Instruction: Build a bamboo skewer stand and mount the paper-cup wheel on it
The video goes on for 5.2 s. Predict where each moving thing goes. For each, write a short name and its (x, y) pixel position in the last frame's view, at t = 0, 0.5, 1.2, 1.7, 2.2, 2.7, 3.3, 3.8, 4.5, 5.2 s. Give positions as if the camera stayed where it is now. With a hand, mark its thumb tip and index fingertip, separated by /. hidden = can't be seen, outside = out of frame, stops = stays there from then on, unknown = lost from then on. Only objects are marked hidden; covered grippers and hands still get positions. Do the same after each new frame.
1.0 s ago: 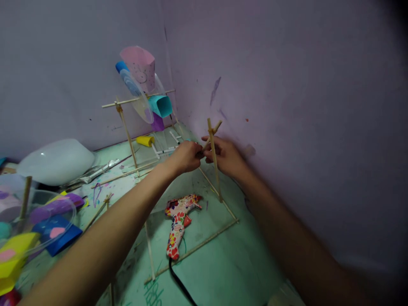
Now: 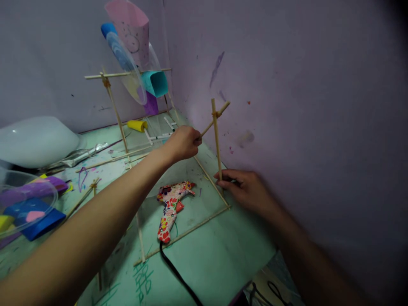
crossed pair of bamboo skewers: (215, 119) (216, 119) (212, 122) (212, 122) (209, 122) (208, 122) (208, 122) (206, 124) (202, 141) (218, 126)
left hand: (199, 143)/(197, 148) (199, 143)/(197, 147) (198, 145)/(197, 151) (198, 146)/(196, 153) (196, 146)/(195, 153) (196, 147)/(194, 152) (196, 146)/(194, 152) (195, 144)/(195, 150) (192, 150)/(191, 158) (186, 151)/(189, 148)
right hand: (219, 182)/(213, 183) (219, 182)/(213, 183) (220, 182)/(212, 183) (220, 183)/(210, 180) (220, 183)/(210, 182) (221, 183)/(212, 182) (221, 183)/(211, 183) (223, 185)/(215, 174) (226, 177)/(216, 170) (192, 150)/(188, 150)

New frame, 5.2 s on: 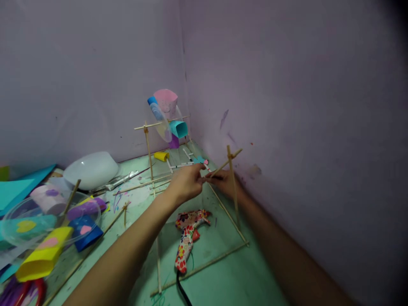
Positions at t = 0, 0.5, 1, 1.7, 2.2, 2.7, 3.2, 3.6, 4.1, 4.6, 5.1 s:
crossed pair of bamboo skewers: (230, 159) (233, 159) (238, 157) (231, 158) (227, 160) (237, 153) (242, 153) (246, 153) (235, 152) stops
floral hot glue gun: (189, 231) (190, 230) (192, 231) (164, 204) (169, 200) (185, 187) (178, 196) (188, 188) (189, 188) (191, 186) (192, 186)
left hand: (203, 181)/(205, 178) (186, 247)/(181, 261) (189, 246)/(184, 248) (181, 226)/(174, 220) (180, 209)/(177, 214) (191, 194)/(192, 191) (183, 206)/(183, 199) (193, 195)/(193, 194) (198, 193)/(195, 197) (199, 191)/(196, 194) (200, 189)/(197, 195)

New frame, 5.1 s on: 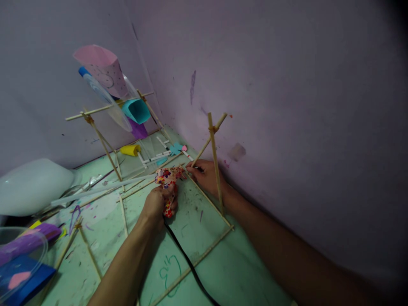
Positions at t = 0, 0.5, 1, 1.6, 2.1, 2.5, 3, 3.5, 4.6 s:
crossed pair of bamboo skewers: (212, 132) (212, 132) (215, 131) (220, 135) (214, 136) (216, 135) (215, 135) (217, 136) (214, 143)
floral hot glue gun: (168, 182) (168, 182) (161, 188) (113, 232) (99, 250) (113, 244) (109, 243) outside outside
left hand: (178, 184)/(174, 193) (178, 184)/(175, 192) (171, 193)/(169, 198) (114, 239)/(127, 237) (162, 237)/(167, 239) (131, 261)/(122, 299) (118, 260)/(111, 277) outside (166, 181)/(173, 170)

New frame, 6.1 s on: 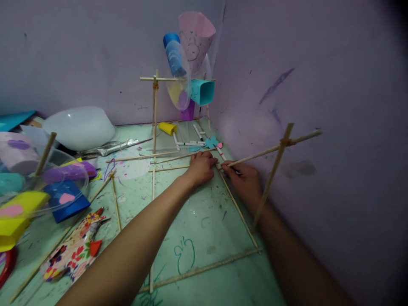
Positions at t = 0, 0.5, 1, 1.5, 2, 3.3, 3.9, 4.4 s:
crossed pair of bamboo skewers: (284, 144) (278, 141) (265, 142) (278, 144) (277, 145) (261, 146) stops
crossed pair of bamboo skewers: (112, 176) (112, 176) (112, 176) (112, 176) (112, 176) (112, 176) (115, 190) (112, 190)
left hand: (209, 169)/(218, 164) (211, 166)/(218, 162) (210, 165)/(218, 162) (212, 165)/(218, 163) (209, 167)/(219, 164) (53, 203)/(62, 208) (120, 179)/(113, 177) (135, 173)/(135, 175)

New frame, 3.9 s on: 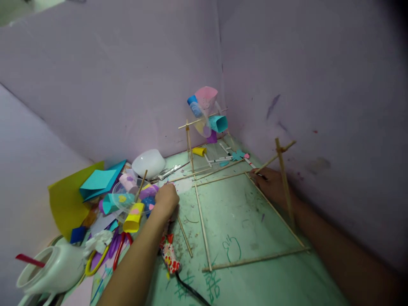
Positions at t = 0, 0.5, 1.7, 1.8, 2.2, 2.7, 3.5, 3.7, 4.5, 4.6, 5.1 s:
crossed pair of bamboo skewers: (173, 202) (174, 200) (172, 196) (172, 196) (171, 196) (171, 175) (151, 184) (160, 183) (171, 181) stops
left hand: (176, 193)/(172, 193) (187, 187)/(186, 189) (174, 192)/(174, 194) (179, 189)/(175, 191) (174, 189)/(171, 186) (170, 179)/(174, 174) (156, 185)/(157, 179) (162, 183)/(164, 177) (177, 183)/(178, 179) stops
right hand: (252, 174)/(248, 176) (252, 173)/(248, 171) (274, 167)/(267, 150) (273, 167)/(269, 149) (272, 166)/(267, 152) (270, 166)/(264, 153) (269, 168)/(267, 152) stops

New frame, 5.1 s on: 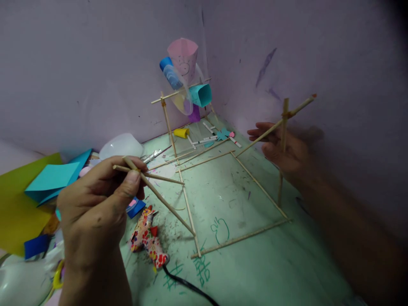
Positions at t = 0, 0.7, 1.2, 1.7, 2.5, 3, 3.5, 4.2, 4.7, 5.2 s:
paper-cup wheel with pink bunny cup: (186, 82) (186, 82) (186, 82) (186, 82) (186, 82) (186, 82) (186, 82) (186, 82) (166, 80) (152, 59)
left hand: (142, 174)/(145, 169) (146, 175)/(148, 170) (145, 175)/(147, 171) (144, 174)/(148, 171) (145, 171)/(155, 172) (144, 172)/(157, 174) (144, 168)/(156, 175) (141, 167)/(154, 179) stops
right hand: (260, 144)/(257, 127) (262, 143)/(258, 126) (263, 144)/(257, 127) (279, 139)/(262, 123) (283, 137)/(260, 125) (286, 134)/(257, 128) (290, 128)/(259, 130) (192, 128)/(180, 112) (171, 127)/(178, 116) (195, 182)/(197, 187)

